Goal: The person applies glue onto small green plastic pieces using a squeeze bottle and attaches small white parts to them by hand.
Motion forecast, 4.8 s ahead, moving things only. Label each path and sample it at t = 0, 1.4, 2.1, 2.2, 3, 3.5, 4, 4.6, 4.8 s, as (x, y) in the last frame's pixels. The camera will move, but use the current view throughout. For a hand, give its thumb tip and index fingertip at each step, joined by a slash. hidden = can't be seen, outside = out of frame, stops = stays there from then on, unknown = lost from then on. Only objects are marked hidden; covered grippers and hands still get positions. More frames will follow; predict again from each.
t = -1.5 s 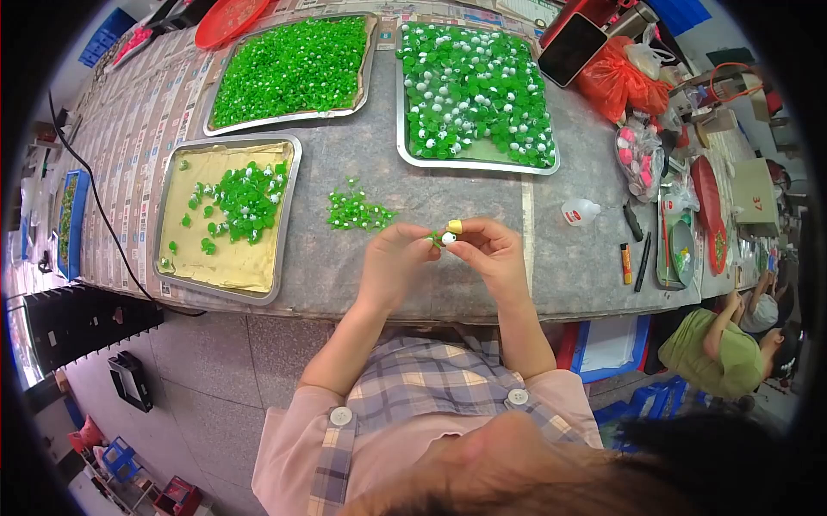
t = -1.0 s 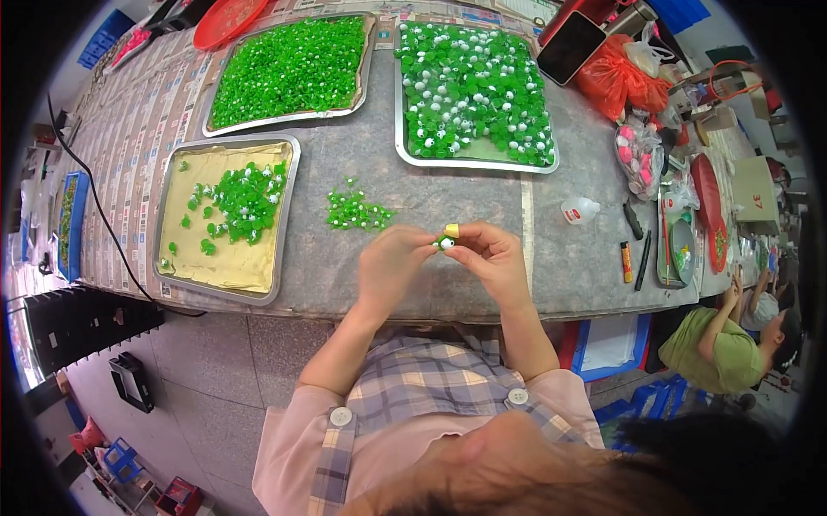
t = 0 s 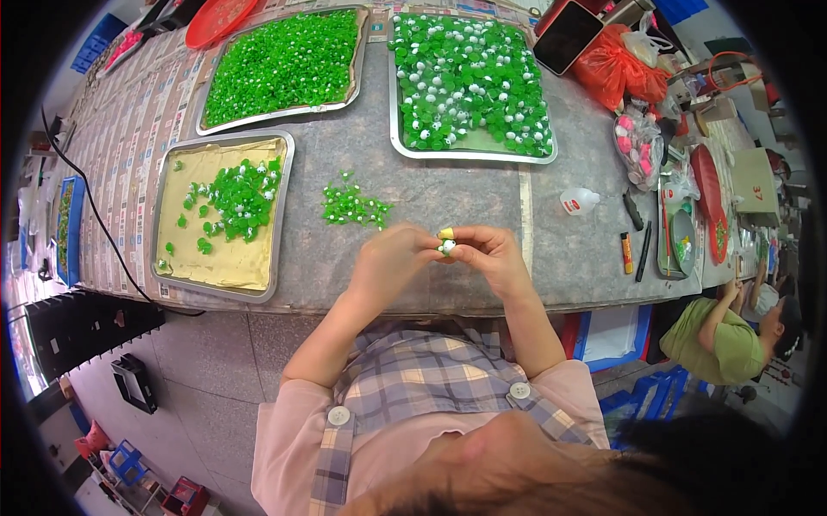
white glue squeeze bottle: (578, 200) (578, 200) (578, 200) (578, 200) (544, 233) (505, 247) (506, 244) (507, 241) (513, 245)
small green plastic piece: hidden hidden (429, 248) (423, 243) (423, 230) stops
left hand: (435, 252)/(433, 243) (288, 209)/(276, 199) (425, 253)/(428, 242) (418, 251)/(421, 240) (414, 230)/(418, 223) (412, 230)/(416, 224) unknown
right hand: (454, 247)/(445, 234) (391, 209)/(385, 187) (470, 229)/(473, 200) (522, 220)/(531, 199) (527, 242)/(543, 219) (491, 257)/(521, 232) unknown

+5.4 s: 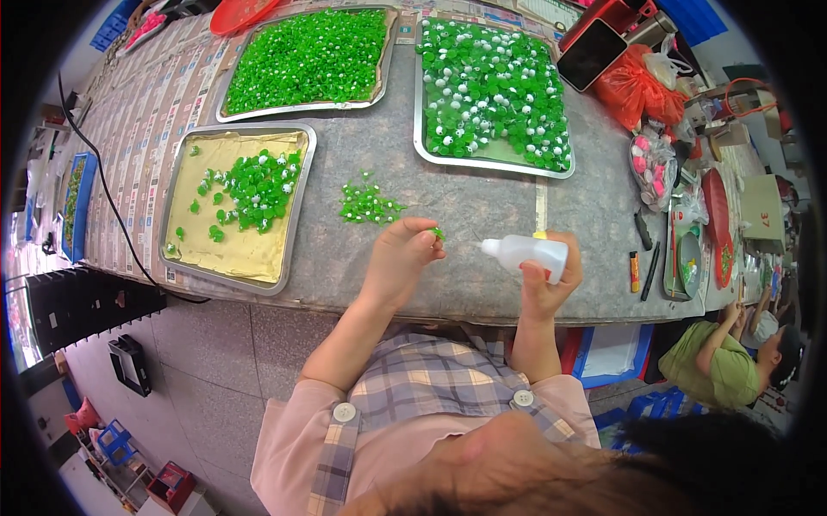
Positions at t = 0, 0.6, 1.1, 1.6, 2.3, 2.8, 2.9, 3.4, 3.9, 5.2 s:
white glue squeeze bottle: (529, 255) (593, 223) (584, 227) stops
small green plastic piece: (438, 233) (434, 230) (429, 229) (440, 234) (452, 239) (451, 243) (451, 243) (451, 243) (455, 245) (308, 187)
small white bud part: hidden hidden hidden (472, 208) (461, 238) (460, 244) (459, 245) (461, 244) (462, 248) (316, 184)
left hand: (429, 234)/(431, 224) (424, 230)/(426, 221) (420, 231)/(423, 225) (430, 232)/(433, 226) (443, 233)/(447, 227) (442, 240)/(446, 236) (442, 240)/(446, 235) (440, 241)/(444, 235) (451, 251)/(449, 244) (322, 203)/(313, 195)
right hand: (524, 259)/(543, 241) (585, 220)/(606, 206) (496, 151)/(498, 138) (478, 210)/(482, 196) (468, 245)/(474, 225) (474, 245)/(472, 222) (469, 248)/(464, 232) (467, 251)/(468, 233) (466, 257)/(469, 243) (496, 216)/(496, 207)

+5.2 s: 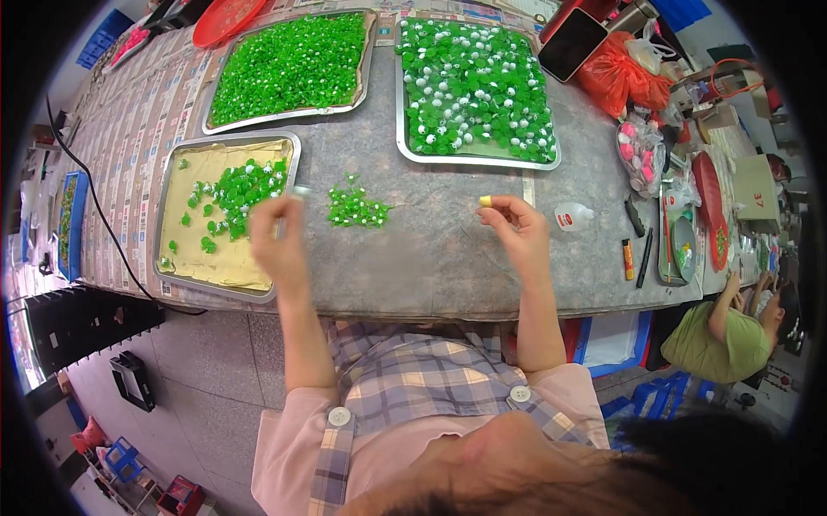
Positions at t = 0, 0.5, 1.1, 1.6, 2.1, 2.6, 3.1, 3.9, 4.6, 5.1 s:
white glue squeeze bottle: (572, 217) (572, 217) (572, 217) (574, 216) (455, 267) (519, 242) (502, 250) (507, 247) (508, 251) (563, 225)
left hand: (309, 209)/(300, 201) (323, 206)/(317, 193) (419, 244)/(422, 233) (414, 233)/(419, 224) (419, 238)/(425, 226) (419, 234)/(425, 227) (417, 235)/(421, 231) (414, 235)/(420, 233) (416, 237)/(420, 227) (414, 234)/(418, 225)
right hand: (483, 212)/(483, 203) (397, 205)/(385, 184) (507, 233)/(517, 217) (557, 217)/(574, 203) (440, 279)/(446, 246) (512, 254)/(530, 230) (494, 258)/(517, 238) (498, 253)/(521, 235) (505, 256)/(522, 240) (562, 231)/(574, 213)

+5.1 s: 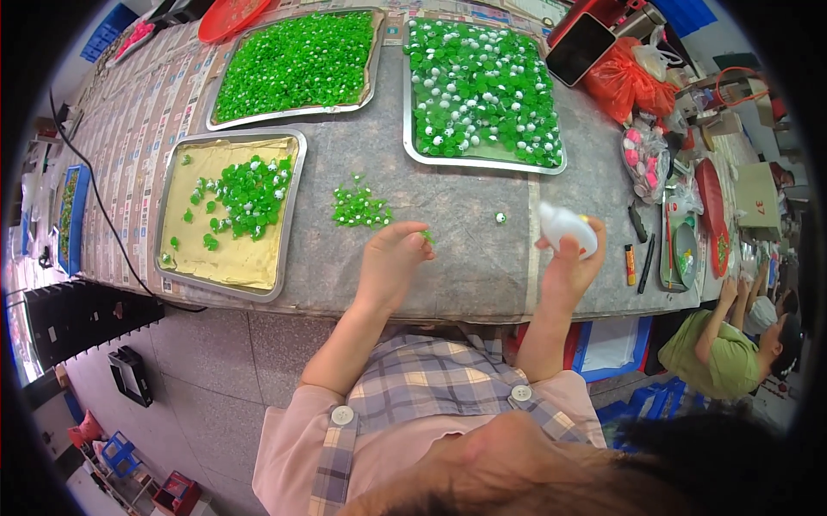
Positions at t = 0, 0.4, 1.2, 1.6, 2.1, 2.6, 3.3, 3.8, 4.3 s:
white glue squeeze bottle: (567, 230) (600, 215) (586, 213) stops
small white bud part: (500, 218) (500, 218) (500, 218) (499, 218) (455, 250) (457, 245) (461, 262) (463, 262) (423, 256)
small green plastic piece: (426, 236) (421, 233) (414, 230) (422, 233) (444, 249) (444, 244) (454, 259) (455, 263) (416, 259)
left hand: (417, 237)/(421, 227) (409, 232)/(413, 225) (404, 230)/(408, 222) (412, 234)/(417, 227) (435, 248)/(438, 239) (434, 243)/(437, 237) (449, 264)/(447, 257) (454, 267)/(451, 256) (408, 262)/(405, 252)
right hand: (565, 236)/(577, 218) (603, 211)/(608, 202) (592, 213)/(615, 209) (498, 228)/(505, 209) (460, 257)/(466, 227) (464, 251)/(471, 230) (467, 264)/(465, 233) (468, 264)/(461, 248) (433, 257)/(425, 241)

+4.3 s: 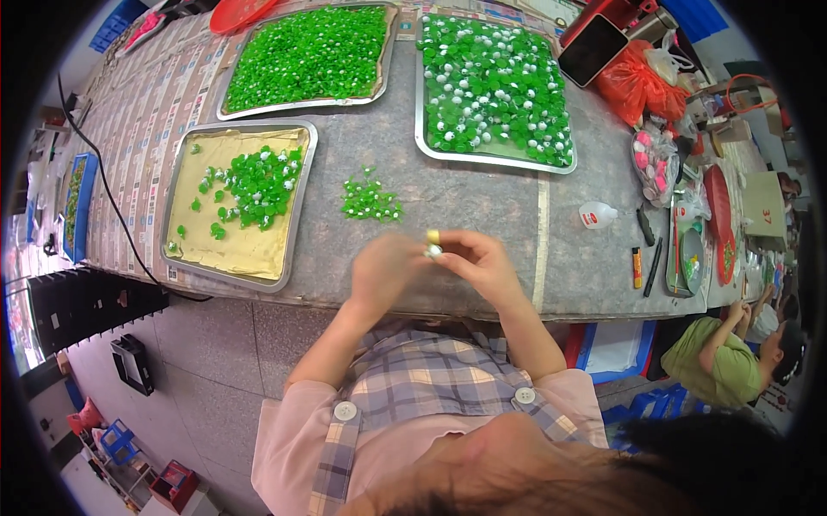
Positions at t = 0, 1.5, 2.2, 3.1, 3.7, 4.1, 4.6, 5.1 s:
white glue squeeze bottle: (596, 215) (591, 219) (527, 252) (532, 247) (526, 251) (583, 213) (586, 225) (586, 225)
small green plastic piece: hidden hidden (446, 235) (447, 233) (443, 230) (442, 229) (441, 225) (430, 227)
left hand: (419, 256)/(416, 245) (436, 232)/(440, 227) (435, 232)/(443, 225) (436, 231)/(444, 231) (435, 232)/(440, 221) (432, 228)/(437, 218) (431, 227)/(435, 217) (420, 232)/(424, 224)
right hand: (444, 251)/(437, 236) (578, 215)/(587, 207) (520, 262)/(543, 240) (528, 253)/(545, 237) (523, 256)/(540, 240) (578, 215)/(590, 200) (609, 214)/(632, 206) (498, 139)/(494, 123)

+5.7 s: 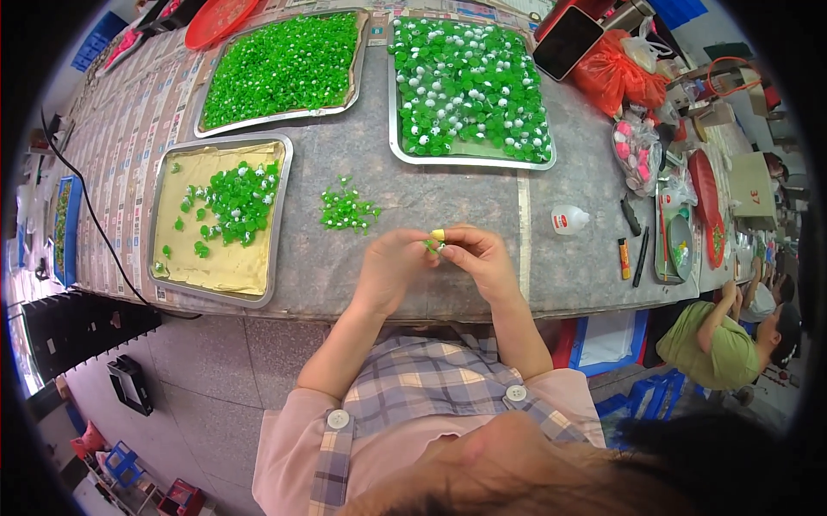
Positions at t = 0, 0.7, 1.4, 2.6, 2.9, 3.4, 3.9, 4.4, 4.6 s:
white glue squeeze bottle: (569, 219) (569, 219) (569, 219) (569, 219) (569, 219) (569, 219) (568, 218) (529, 246) (511, 255)
small green plastic piece: hidden hidden hidden hidden (374, 207) (430, 245) (406, 232) (421, 241) (419, 241)
left hand: (419, 243)/(424, 238) (423, 244)/(427, 238) (426, 250)/(429, 243) (262, 217)/(245, 207) (330, 221)/(326, 210) (423, 245)/(432, 245) (398, 235)/(401, 227) (414, 243)/(419, 231) (412, 244)/(414, 233)
right hand: (446, 250)/(438, 237) (444, 250)/(449, 235) (452, 258)/(451, 240) (381, 213)/(379, 198) (397, 218)/(392, 203) (461, 244)/(468, 227) (552, 225)/(574, 212) (522, 260)/(534, 230) (509, 270)/(526, 237)

